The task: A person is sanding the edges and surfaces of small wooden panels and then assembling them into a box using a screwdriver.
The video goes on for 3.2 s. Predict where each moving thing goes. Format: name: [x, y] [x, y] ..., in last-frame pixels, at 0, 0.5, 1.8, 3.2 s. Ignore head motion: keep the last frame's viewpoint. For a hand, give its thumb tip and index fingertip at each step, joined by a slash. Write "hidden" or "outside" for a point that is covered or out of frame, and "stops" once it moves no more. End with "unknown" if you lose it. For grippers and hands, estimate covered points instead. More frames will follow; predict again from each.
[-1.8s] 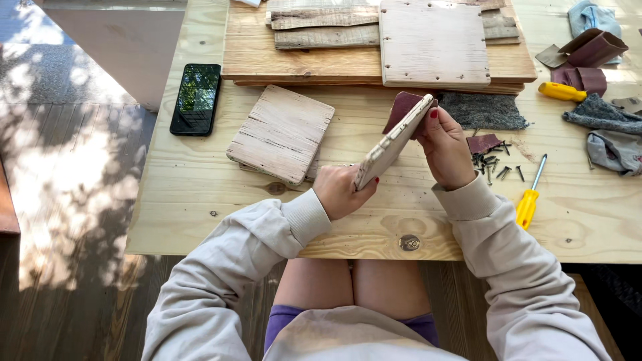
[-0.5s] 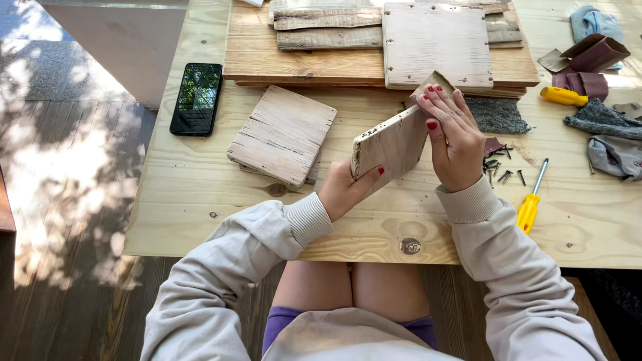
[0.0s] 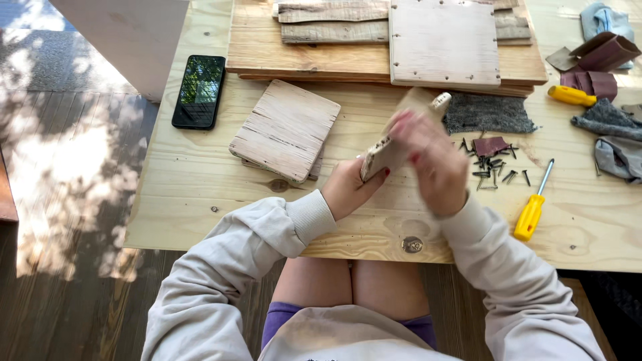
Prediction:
small plywood panel with chipped edges: [395, 146] [393, 148] [392, 148] [391, 130]
maroon sandpaper piece with tan backing: [414, 110] [401, 121] [406, 119] [452, 93]
left hand: [384, 170]/[379, 168] [379, 175]/[374, 171] [382, 178]/[381, 156] [374, 160]/[371, 168]
right hand: [408, 141]/[388, 128] [401, 159]/[383, 144] [412, 170]/[386, 143] [469, 95]/[449, 97]

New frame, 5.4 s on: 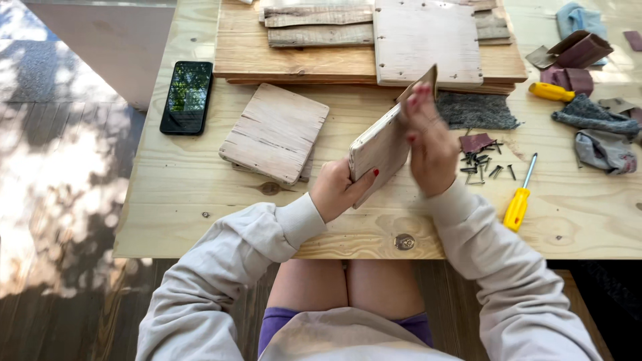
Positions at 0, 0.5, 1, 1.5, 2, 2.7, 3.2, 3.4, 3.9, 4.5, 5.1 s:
small plywood panel with chipped edges: [382, 150] [393, 146] [395, 144] [394, 144] [369, 132] [395, 146] [400, 153] [395, 157] [391, 157] [389, 156] [385, 154]
maroon sandpaper piece with tan backing: [420, 90] [385, 138] [427, 92] [389, 129] [419, 111] [436, 120] [469, 87] [424, 110] [427, 112] [424, 118] [420, 117]
left hand: [373, 174]/[358, 179] [377, 179]/[373, 161] [373, 175]/[383, 141] [373, 179]/[378, 149] [353, 147]/[348, 128] [373, 172]/[347, 166] [373, 188]/[351, 190] stops
right hand: [403, 139]/[396, 113] [398, 183]/[373, 152] [423, 142]/[404, 114] [396, 169]/[380, 143] [409, 122]/[400, 116] [421, 132]/[424, 115] [470, 103]/[466, 80] [420, 129]/[413, 107] [425, 138]/[412, 106] [419, 143]/[405, 118] [418, 144]/[401, 122]

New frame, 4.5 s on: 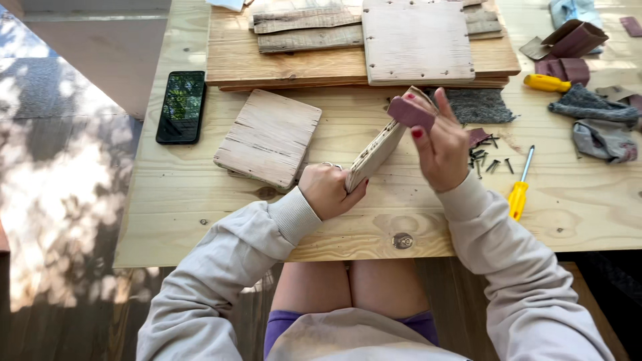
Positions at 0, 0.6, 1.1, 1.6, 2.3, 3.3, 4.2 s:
small plywood panel with chipped edges: [381, 150] [377, 148] [386, 137] [361, 123] [384, 159] [387, 143] [377, 156]
maroon sandpaper piece with tan backing: [412, 110] [407, 109] [383, 151] [410, 106] [452, 90] [369, 137] [413, 97]
left hand: [367, 184]/[340, 188] [367, 185]/[343, 185] [369, 185]/[345, 185] [352, 159]/[338, 174] [367, 172]/[368, 170] [373, 178]/[373, 157] [370, 177]/[366, 173]
right hand: [407, 136]/[394, 111] [407, 137]/[389, 115] [393, 155]/[373, 138] [409, 108]/[396, 122] [458, 104]/[445, 101] [369, 162]/[348, 151] [403, 124]/[380, 109]

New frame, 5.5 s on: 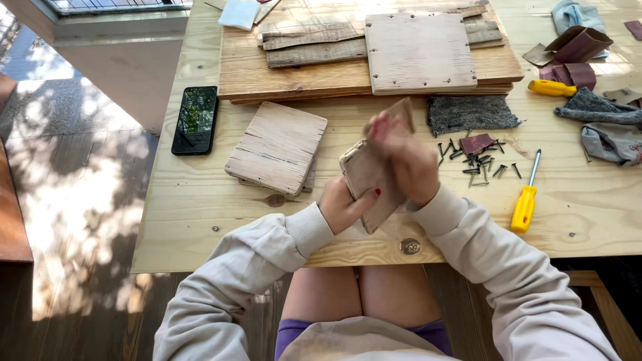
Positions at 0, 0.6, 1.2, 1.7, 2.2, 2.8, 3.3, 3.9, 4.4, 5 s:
small plywood panel with chipped edges: [371, 178] [382, 164] [371, 173] [373, 171] [371, 165] [380, 134] [380, 145] [373, 153] [387, 134] [374, 152]
maroon sandpaper piece with tan backing: [393, 120] [374, 144] [387, 122] [387, 116] [386, 103] [429, 99] [424, 93] [392, 109] [354, 144] [399, 99]
left hand: [372, 191]/[369, 187] [376, 192]/[367, 190] [373, 191]/[366, 186] [368, 183]/[366, 176] [358, 179]/[359, 166] [354, 160]/[350, 136] [367, 162]/[363, 145] [368, 168]/[364, 154] [364, 171]/[350, 176] [369, 166]/[361, 158]
right hand: [391, 145]/[378, 129] [377, 168]/[354, 157] [387, 155]/[367, 149] [388, 144]/[370, 129] [407, 116]/[392, 108] [423, 106]/[424, 100] [434, 103]/[425, 87] [386, 144]/[375, 134] [358, 175]/[344, 160] [393, 133]/[381, 123]

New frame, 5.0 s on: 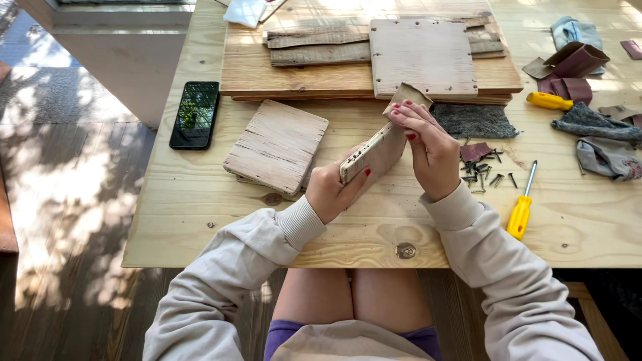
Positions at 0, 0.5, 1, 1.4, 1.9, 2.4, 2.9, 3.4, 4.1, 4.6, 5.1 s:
small plywood panel with chipped edges: [379, 153] [371, 150] [384, 131] [384, 161] [380, 149] [379, 159] [381, 155] [289, 139] [271, 152] stops
maroon sandpaper piece with tan backing: [407, 101] [405, 88] [441, 101] [425, 115] [413, 102] [404, 112] [411, 100] [441, 102] [449, 108] [514, 87] [511, 84]
larger square plywood panel with screw holes: [422, 58] [422, 58] [422, 58] [422, 58] [422, 58] [422, 58] [422, 58] [422, 58] [422, 58] [433, 56] [424, 89]
left hand: [373, 167]/[366, 159] [360, 159]/[347, 160] [358, 161]/[357, 140] [374, 181]/[374, 173] [369, 174]/[355, 181] [375, 180]/[364, 177] [372, 180]/[359, 182] [274, 120]/[266, 110] [337, 105]/[330, 87] [406, 74]/[385, 70] [389, 134]/[378, 117]
right hand: [400, 135]/[387, 124] [419, 112]/[403, 97] [431, 109]/[430, 95] [418, 119]/[419, 106] [417, 132]/[410, 101] [407, 143]/[387, 130] [414, 131]/[399, 121] [468, 102]/[449, 101] [478, 101]/[459, 102] [554, 87]/[536, 80] [544, 78]/[528, 72]

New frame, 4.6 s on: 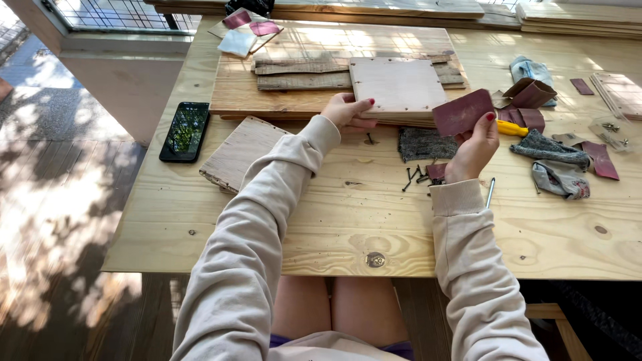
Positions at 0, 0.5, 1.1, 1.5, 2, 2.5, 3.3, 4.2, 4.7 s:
maroon sandpaper piece with tan backing: [463, 112] [460, 109] [426, 116] [364, 130] [350, 155] [390, 118] [389, 123] [372, 162] [452, 143]
larger square plywood panel with screw holes: [397, 86] [385, 111] [365, 155] [360, 163] [372, 164] [358, 166] [362, 168] [374, 173] [384, 178]
left hand: [375, 101]/[358, 98] [357, 149]/[349, 135] [349, 181]/[341, 174] [345, 193]/[338, 177] [346, 202]/[343, 179] [342, 198]/[330, 192] [334, 194]/[329, 180] [361, 192]/[355, 179] [371, 194]/[364, 171]
right hand: [495, 113]/[481, 107] [485, 105]/[473, 100] [440, 118]/[423, 116] [363, 162]/[352, 143] [352, 181]/[340, 171] [389, 146]/[379, 134] [380, 136]/[378, 119] [370, 188]/[358, 164] [460, 148]/[446, 141]

